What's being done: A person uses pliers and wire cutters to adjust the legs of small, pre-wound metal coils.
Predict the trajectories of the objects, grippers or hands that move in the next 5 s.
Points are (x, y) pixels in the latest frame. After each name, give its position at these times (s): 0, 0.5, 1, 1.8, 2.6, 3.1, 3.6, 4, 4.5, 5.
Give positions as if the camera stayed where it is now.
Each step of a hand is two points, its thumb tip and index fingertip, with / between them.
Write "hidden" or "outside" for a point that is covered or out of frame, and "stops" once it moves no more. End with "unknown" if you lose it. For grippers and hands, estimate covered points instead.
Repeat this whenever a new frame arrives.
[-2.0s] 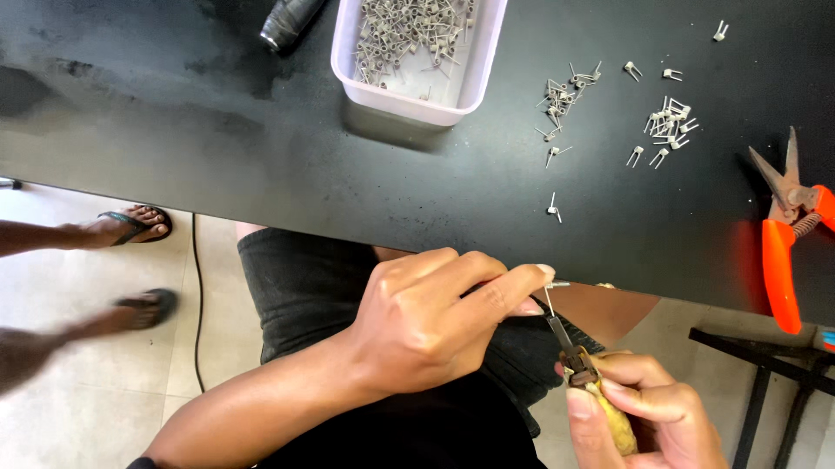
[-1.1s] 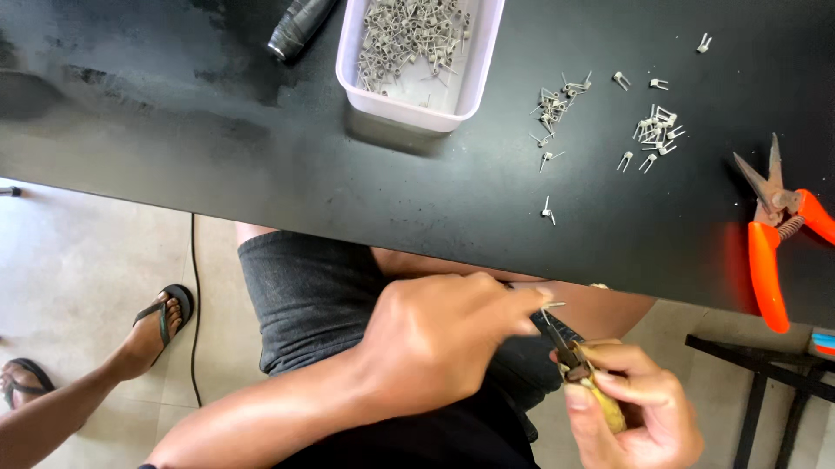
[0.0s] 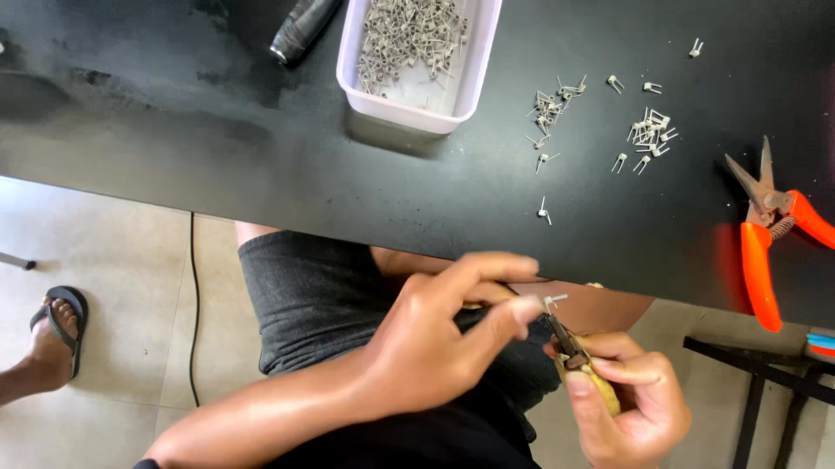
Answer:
pliers with yellow wrapped handles: (579, 365) (574, 362) (579, 373) (588, 395) (592, 407) (563, 418) (541, 401) (571, 403) (561, 408) (580, 416)
red and black screwdriver: (502, 301) (531, 297) (546, 311) (504, 315) (509, 332) (558, 418) (550, 411) (533, 428) (541, 402) (509, 372)
small metal coil: (548, 301) (542, 295) (555, 309) (557, 320) (559, 338) (561, 421) (551, 411) (532, 427) (543, 398) (532, 406)
left hand: (531, 307)/(530, 266) (503, 299)/(543, 292) (550, 326)/(550, 299) (552, 315)/(550, 309) (546, 348)/(545, 326) (546, 402)/(549, 390) (540, 392)/(533, 385) (530, 402)/(533, 406) (535, 381)/(531, 379) (520, 384)/(534, 393)
right hand: (576, 377)/(598, 378) (567, 371)/(593, 380) (576, 386)/(600, 386) (589, 407)/(612, 407) (595, 416)/(613, 415) (571, 422)/(553, 420) (547, 400)/(530, 370) (583, 407)/(550, 378) (570, 420)/(556, 370) (582, 421)/(577, 380)

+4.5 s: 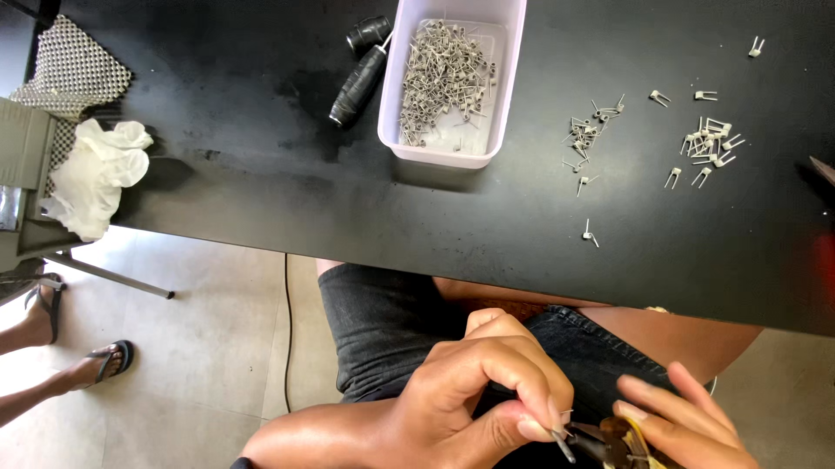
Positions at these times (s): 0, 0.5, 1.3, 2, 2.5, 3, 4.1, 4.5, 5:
pliers with yellow wrapped handles: (624, 449) (643, 461) outside (637, 442) (623, 435) (634, 432) hidden hidden outside
red and black screwdriver: (555, 436) (528, 405) (510, 397) (540, 344) (532, 343) (529, 349) (524, 433) (509, 401) (516, 409)
small metal coil: (557, 433) (552, 440) hidden hidden hidden hidden hidden (582, 460) outside
left hand: (547, 415)/(547, 412) (536, 417)/(557, 427) (566, 419)/(562, 424) (576, 348)/(569, 358) (584, 340)/(583, 354) (582, 343)/(583, 359) outside outside/(587, 439) (550, 466)/outside
right hand: (635, 464)/(616, 407) (647, 466)/(639, 419) outside outside (633, 460)/(666, 455) (641, 452)/(674, 454) outside outside outside

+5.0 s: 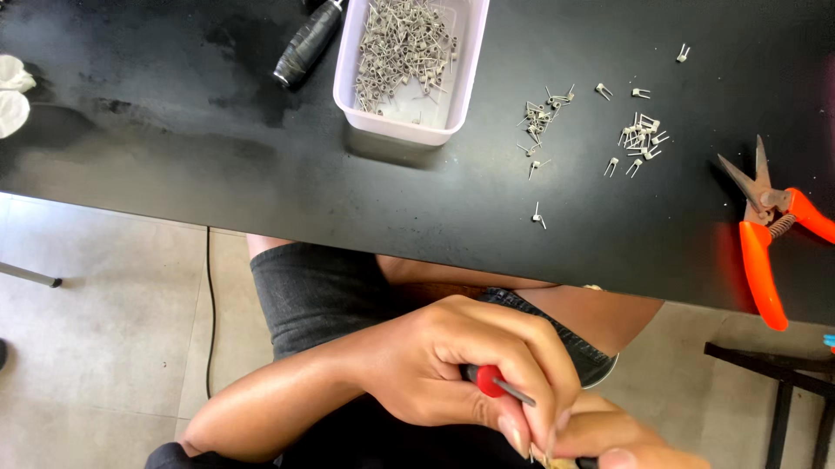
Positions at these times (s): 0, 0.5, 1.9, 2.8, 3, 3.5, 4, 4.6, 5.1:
pliers with yellow wrapped handles: (571, 464) (622, 455) hidden (537, 375) stops
orange-handled wire cutters: (774, 215) (774, 215) (774, 215) (773, 282) (641, 326) (621, 321) (621, 321) (746, 289) (762, 222)
red and black screwdriver: (489, 380) (494, 362) (452, 367) (557, 272) (593, 270) (580, 255) (582, 252) (530, 255) (480, 275)
small metal coil: (538, 453) (552, 408) (537, 387) (632, 282) (666, 274) (655, 258) (656, 258) (583, 246) (541, 240)
left hand: (525, 432)/(547, 435) (531, 416)/(570, 396) (521, 376)/(529, 376) (627, 265)/(631, 274) (660, 258)/(670, 267) (646, 241)/(654, 255) (644, 236)/(654, 250) (521, 246)/(561, 240) (514, 246)/(549, 221)
right hand: (613, 455)/(547, 439) (564, 442)/(611, 425) (523, 386)/(523, 341) (800, 319)/outside (666, 363)/(710, 276) (640, 362)/(672, 283) (641, 355)/(679, 281) (727, 286)/outside (715, 234)/(724, 209)

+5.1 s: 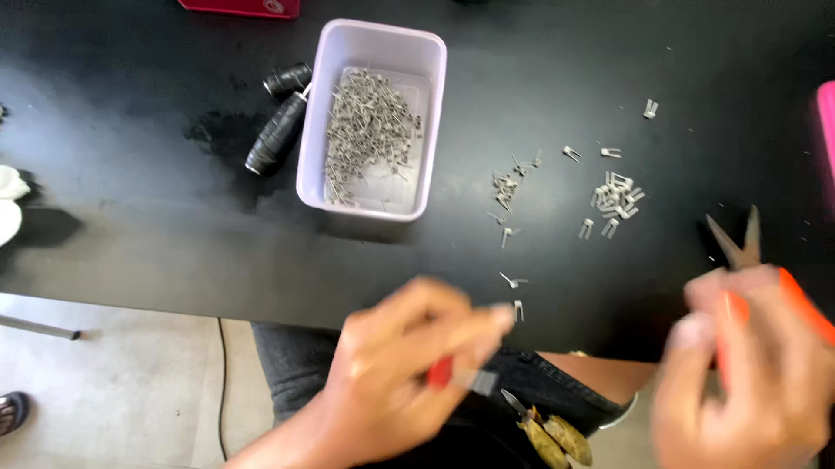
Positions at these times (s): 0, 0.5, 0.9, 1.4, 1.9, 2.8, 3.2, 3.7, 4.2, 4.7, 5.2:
red and black screwdriver: (441, 373) hidden hidden hidden hidden (471, 434) (454, 456) (440, 455) (439, 429) outside (458, 451)
small metal coil: (513, 281) (513, 281) (513, 281) (513, 281) (513, 281) (513, 281) (513, 281) (505, 299) (526, 373) (549, 457) (529, 446)
right hand: (690, 309)/(700, 278) (547, 331)/(535, 314) (556, 339)/(525, 328) (542, 329)/(528, 314) (530, 321)/(529, 311) (658, 258)/(654, 235) (597, 283)/(589, 269) (510, 319)/(509, 325) (517, 426)/(501, 418) (557, 465)/(535, 451) (546, 457)/(522, 431)

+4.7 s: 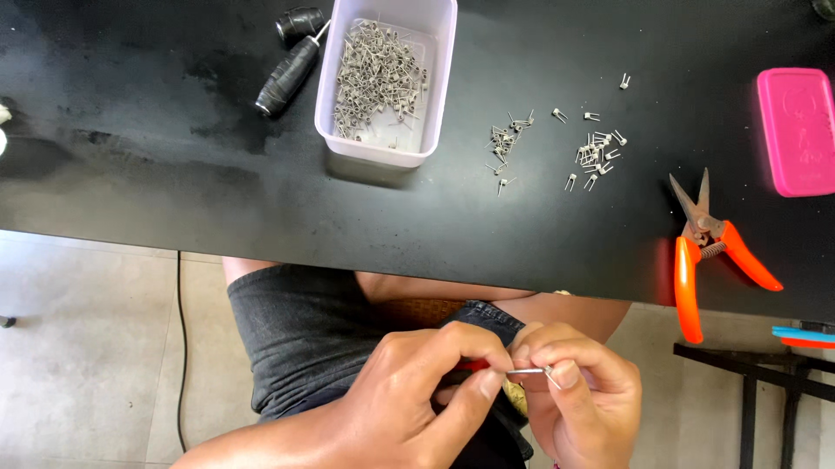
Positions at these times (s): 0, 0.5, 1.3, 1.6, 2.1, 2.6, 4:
pliers with yellow wrapped handles: (515, 395) (515, 395) (563, 394) (552, 367) (547, 361) (539, 377) (540, 387)
red and black screwdriver: (478, 367) (479, 353) (482, 307) (459, 307) (453, 302) (457, 301) (460, 328)
small metal coil: (548, 371) (532, 360) (525, 303) (515, 297) (512, 292) hidden (517, 316)
left hand: (499, 372)/(504, 366) (519, 364)/(513, 341) (512, 299)/(517, 309) (498, 298)/(504, 296) (493, 294)/(502, 296) (474, 292)/(501, 290) (489, 313)/(505, 316)
right hand: (559, 369)/(538, 362) (548, 367)/(523, 354) (578, 406)/(585, 371) (556, 372)/(572, 358) (549, 371)/(571, 370) (535, 377)/(559, 382) (559, 378)/(570, 374)

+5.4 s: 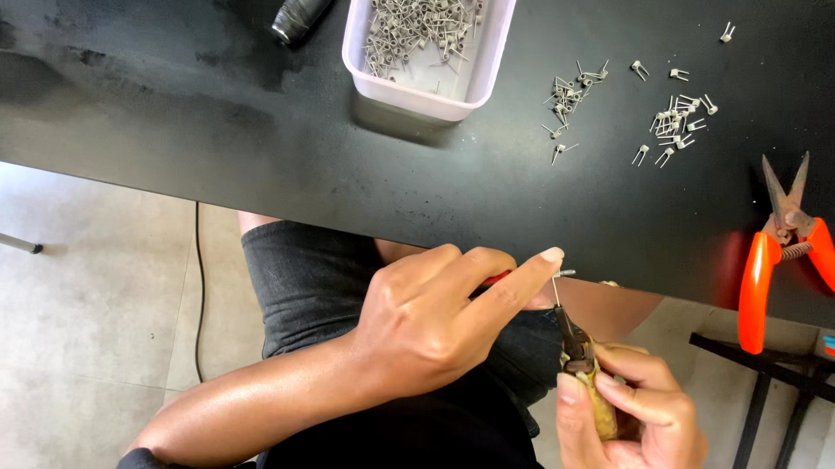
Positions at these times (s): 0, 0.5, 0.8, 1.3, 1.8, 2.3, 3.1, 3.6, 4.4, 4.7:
red and black screwdriver: (497, 278) (495, 284) (523, 285) (514, 328) (535, 308) (540, 317) (542, 315) (502, 316) (501, 307) (500, 301)
small metal coil: (556, 275) (552, 279) (543, 281) (550, 312) (544, 305) (557, 312) (558, 308) (545, 292) (550, 302) (559, 309)
left hand: (543, 275)/(554, 256) (542, 288)/(548, 262) (524, 276)/(539, 270) (521, 307)/(554, 306) (532, 316)/(548, 302) (546, 335)/(541, 310) (546, 332)/(542, 309) (527, 286)/(558, 298) (534, 296)/(549, 267) (548, 305)/(546, 299)
right hand: (571, 381)/(606, 390) (575, 390)/(609, 396) (577, 384)/(604, 391) (582, 389)/(609, 383) (579, 389)/(607, 385) (585, 389)/(612, 382) (583, 387)/(611, 385) (574, 373)/(605, 380) (574, 380)/(604, 385) (587, 396)/(611, 397)

